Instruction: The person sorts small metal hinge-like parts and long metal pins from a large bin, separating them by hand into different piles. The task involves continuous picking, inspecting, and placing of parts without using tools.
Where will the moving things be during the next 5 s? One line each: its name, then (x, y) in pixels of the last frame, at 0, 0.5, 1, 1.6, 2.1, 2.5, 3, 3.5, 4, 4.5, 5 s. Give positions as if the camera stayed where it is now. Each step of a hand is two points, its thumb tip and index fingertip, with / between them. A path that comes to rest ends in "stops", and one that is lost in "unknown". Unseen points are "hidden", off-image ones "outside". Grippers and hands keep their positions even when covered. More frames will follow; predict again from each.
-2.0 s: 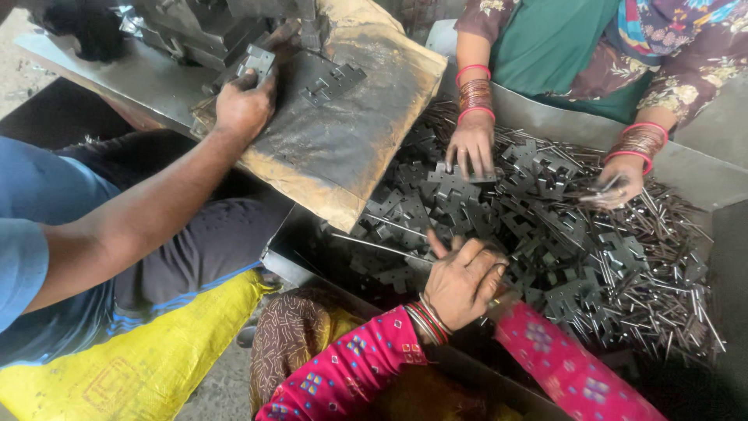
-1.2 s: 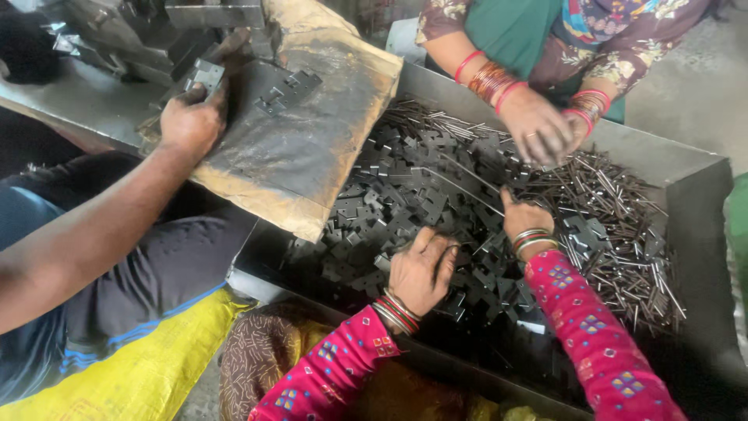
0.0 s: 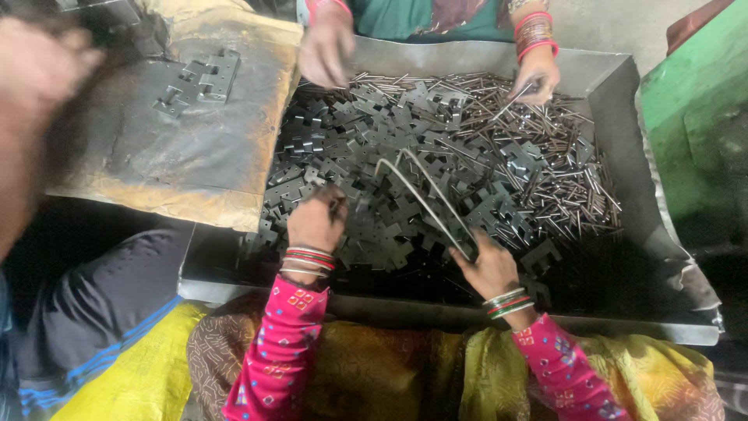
bent wire tongs: (424, 201) (404, 238) (381, 280) stops
notched steel hinge leaf: hidden (348, 195) (373, 220) (388, 224) (385, 211) (436, 238) (229, 123) (189, 152) stops
notched steel hinge leaf: hidden hidden (478, 218) (516, 241) (500, 231) (448, 240) (234, 127) (202, 153) stops
notched steel hinge leaf: hidden hidden hidden hidden hidden hidden (491, 259) (522, 235) (446, 250) (496, 264) (288, 126)
notched steel hinge leaf: hidden hidden hidden hidden hidden hidden hidden hidden (381, 197) (394, 210) (286, 124)
left hand: (339, 201)/(335, 193) (338, 193)/(330, 185) (371, 206)/(372, 209) (383, 213)/(385, 209) (381, 210)/(382, 205) (439, 255)/(425, 225) (224, 157)/(219, 125) (372, 221)/(375, 205) (378, 212)/(369, 201) (393, 201)/(395, 199) (268, 161)/(269, 146)
right hand: (452, 248)/(470, 227) (402, 267)/(412, 249) (474, 234)/(479, 225) (527, 220)/(500, 220) (479, 232)/(481, 229) (461, 228)/(447, 224) (499, 260)/(502, 246) (558, 234)/(556, 228) (449, 263)/(457, 246) (509, 230)/(498, 231) (460, 243)/(456, 212)

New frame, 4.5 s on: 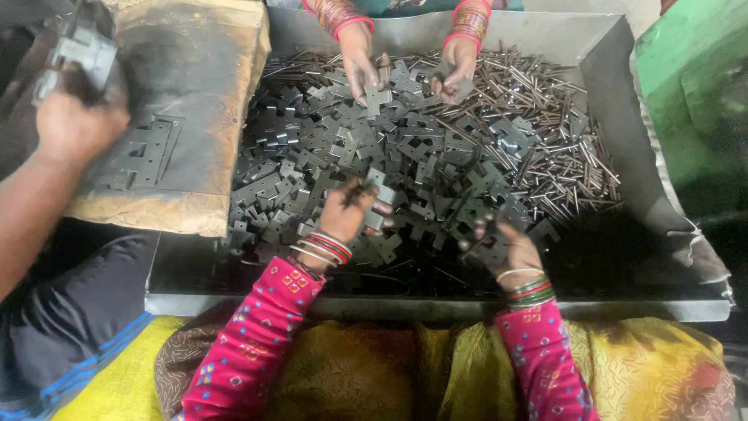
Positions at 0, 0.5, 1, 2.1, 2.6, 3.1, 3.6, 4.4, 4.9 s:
notched steel hinge leaf: (489, 250) (257, 118) hidden (134, 151) hidden hidden hidden hidden hidden
notched steel hinge leaf: (376, 201) (254, 116) hidden (122, 152) hidden hidden hidden hidden hidden
notched steel hinge leaf: hidden hidden hidden (386, 179) (380, 187) (378, 199) (398, 207) (165, 128) (154, 145)
notched steel hinge leaf: hidden hidden hidden (477, 226) (532, 200) (428, 222) (480, 238) (172, 130) (167, 145)
notched steel hinge leaf: hidden hidden hidden hidden hidden hidden hidden (471, 231) (496, 207)
left hand: (376, 191)/(379, 189) (243, 157)/(242, 141) (265, 167)/(264, 155) (373, 194)/(365, 163) (367, 199)/(369, 178) (368, 196)/(373, 187) (407, 214)/(397, 191) (172, 145)/(150, 117) (385, 226)/(388, 212)
right hand: (501, 215)/(489, 216) (451, 231)/(445, 199) (477, 222)/(464, 210) (492, 221)/(498, 216) (548, 195)/(545, 196) (448, 241)/(441, 215) (476, 220)/(462, 214) (458, 263)/(467, 227) (530, 212)/(540, 195)

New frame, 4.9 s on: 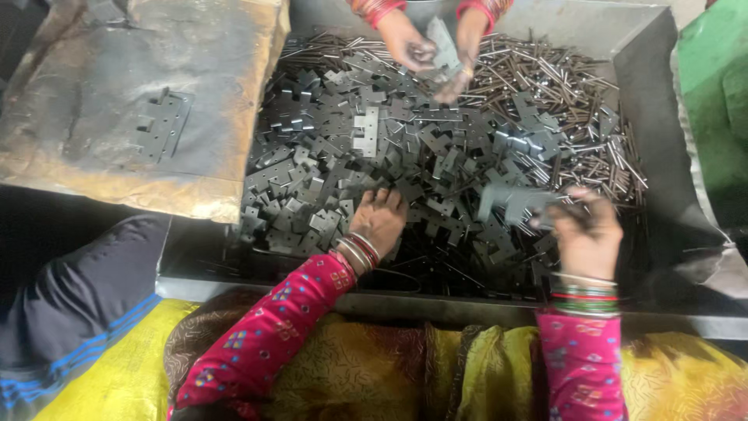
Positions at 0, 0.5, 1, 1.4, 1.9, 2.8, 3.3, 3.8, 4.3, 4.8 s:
notched steel hinge leaf: (514, 205) (477, 225) (526, 238) (435, 211) (339, 109) (179, 128) hidden hidden hidden hidden
notched steel hinge leaf: hidden (390, 186) (403, 183) (423, 208) (333, 110) (164, 130) hidden hidden hidden hidden
notched steel hinge leaf: hidden hidden hidden hidden (446, 226) (526, 229) (430, 235) (508, 247) (434, 208) (188, 76)
notched steel hinge leaf: hidden hidden hidden hidden hidden hidden (409, 187) (387, 177) (409, 194) (182, 75)
left hand: (395, 218)/(399, 204) (384, 195)/(385, 187) (396, 176)/(401, 167) (417, 230)/(418, 206) (309, 150)/(309, 130) (384, 208)/(385, 191) (395, 185)/(389, 176) (376, 160)/(384, 157) (402, 212)/(403, 186) (201, 119)/(184, 97)
right hand: (551, 212)/(564, 195) (474, 228)/(483, 223) (549, 203)/(530, 209) (443, 223)/(445, 215) (470, 228)/(478, 226) (528, 223)/(514, 211) (432, 247)/(439, 237) (516, 215)/(503, 210) (437, 220)/(444, 200) (498, 200)/(497, 195)

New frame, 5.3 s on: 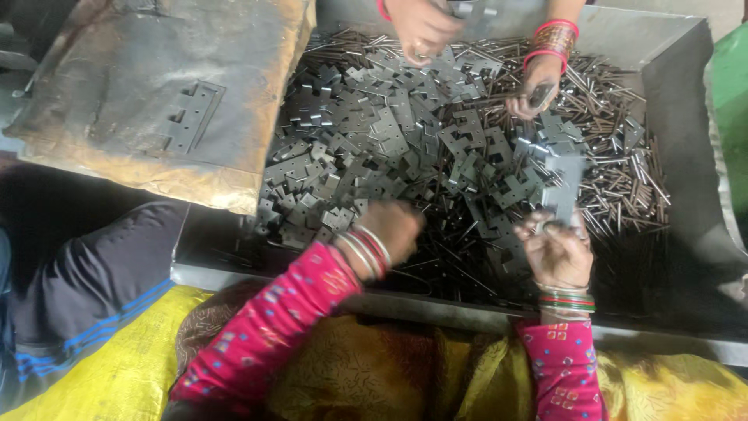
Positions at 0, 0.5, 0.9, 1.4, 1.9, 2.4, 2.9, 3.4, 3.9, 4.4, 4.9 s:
notched steel hinge leaf: (561, 191) (500, 216) (495, 195) (457, 218) (224, 105) (208, 120) stops
notched steel hinge leaf: hidden (427, 244) (408, 179) (444, 215) (216, 102) (195, 119) stops
notched steel hinge leaf: hidden hidden hidden hidden hidden (478, 215) (572, 227) (475, 210) (471, 233) (435, 195) (238, 78)
notched steel hinge leaf: hidden hidden hidden hidden hidden hidden hidden (422, 156) (445, 199) (429, 192) (233, 77)
left hand: (402, 232)/(399, 230) (416, 243)/(418, 232) (405, 168)/(407, 162) (446, 236)/(438, 204) (204, 112)/(193, 91) (415, 240)/(416, 235) (414, 233)/(413, 223) (417, 164)/(404, 143) (448, 214)/(443, 187) (423, 199)/(428, 171) (240, 126)/(230, 89)
right hand: (557, 225)/(556, 199) (479, 211)/(483, 204) (475, 191)/(483, 187) (466, 200)/(451, 206) (448, 206)/(458, 202) (471, 210)/(480, 212) (623, 208)/(577, 188) (460, 213)/(471, 204) (483, 214)/(470, 207) (489, 240)/(498, 217) (522, 206)/(531, 206)

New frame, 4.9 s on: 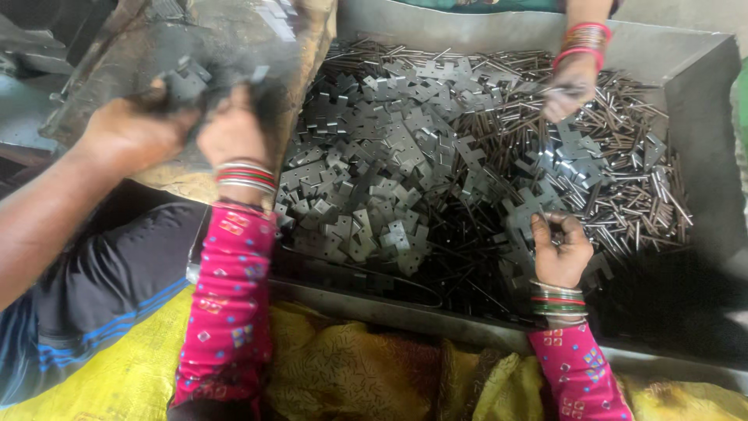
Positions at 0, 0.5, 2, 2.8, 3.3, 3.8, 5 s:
notched steel hinge leaf: (256, 78) (230, 116) (230, 116) (230, 116) hidden hidden hidden
notched steel hinge leaf: (251, 77) (218, 114) (218, 114) (218, 114) hidden hidden hidden
notched steel hinge leaf: (532, 220) (578, 227) (458, 217) (264, 96) (232, 114) stops
notched steel hinge leaf: hidden hidden (448, 208) (258, 93) (221, 112) stops
notched steel hinge leaf: hidden hidden hidden hidden (509, 270) (518, 245) (539, 259)
left hand: (256, 125)/(248, 89) (409, 225)/(411, 214) (439, 235)/(442, 213) (265, 123)/(247, 113) (387, 208)/(385, 205) (412, 247)/(417, 223) (436, 238)/(447, 226)
right hand: (535, 216)/(545, 217) (619, 217)/(598, 205) (471, 233)/(477, 221) (498, 250)/(514, 229) (499, 251)/(517, 225) (521, 247)/(526, 244) (550, 221)/(539, 225)

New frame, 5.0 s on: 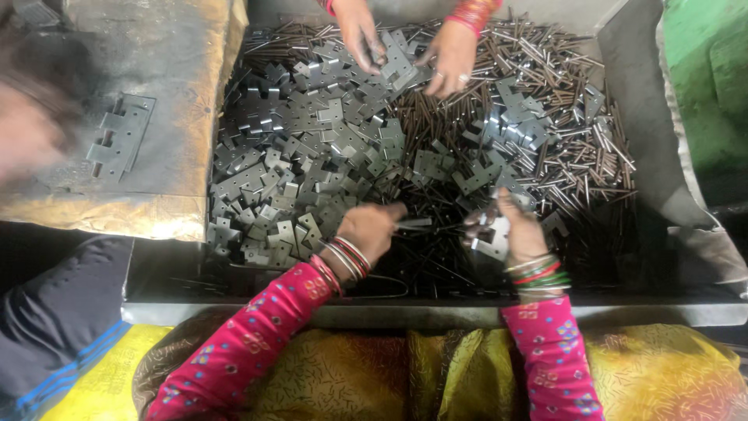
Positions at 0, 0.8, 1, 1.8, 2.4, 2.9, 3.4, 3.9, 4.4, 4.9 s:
notched steel hinge leaf: (493, 236) (464, 237) (432, 217) (213, 89) (110, 132) stops
notched steel hinge leaf: (410, 222) (414, 215) (421, 214) (210, 87) (99, 131) stops
notched steel hinge leaf: hidden hidden hidden (458, 212) (488, 219) (463, 219) (458, 219) (484, 236) (413, 216) (197, 85)
notched steel hinge leaf: hidden hidden hidden hidden hidden hidden hidden (369, 210) (398, 212) (192, 82)
left hand: (391, 229)/(401, 215) (429, 232)/(417, 212) (412, 244)/(411, 213) (196, 132)/(192, 119) (340, 216)/(338, 216) (378, 234)/(378, 227) (383, 242)/(373, 223) (364, 180)/(364, 180) (392, 233)/(390, 205) (197, 124)/(179, 97)
right hand: (500, 195)/(490, 200) (471, 206)/(456, 201) (440, 224)/(430, 210) (465, 222)/(466, 215) (524, 206)/(516, 198) (451, 220)/(453, 224) (445, 221)/(451, 217) (491, 204)/(476, 200) (423, 221)/(419, 205) (455, 198)/(466, 181)

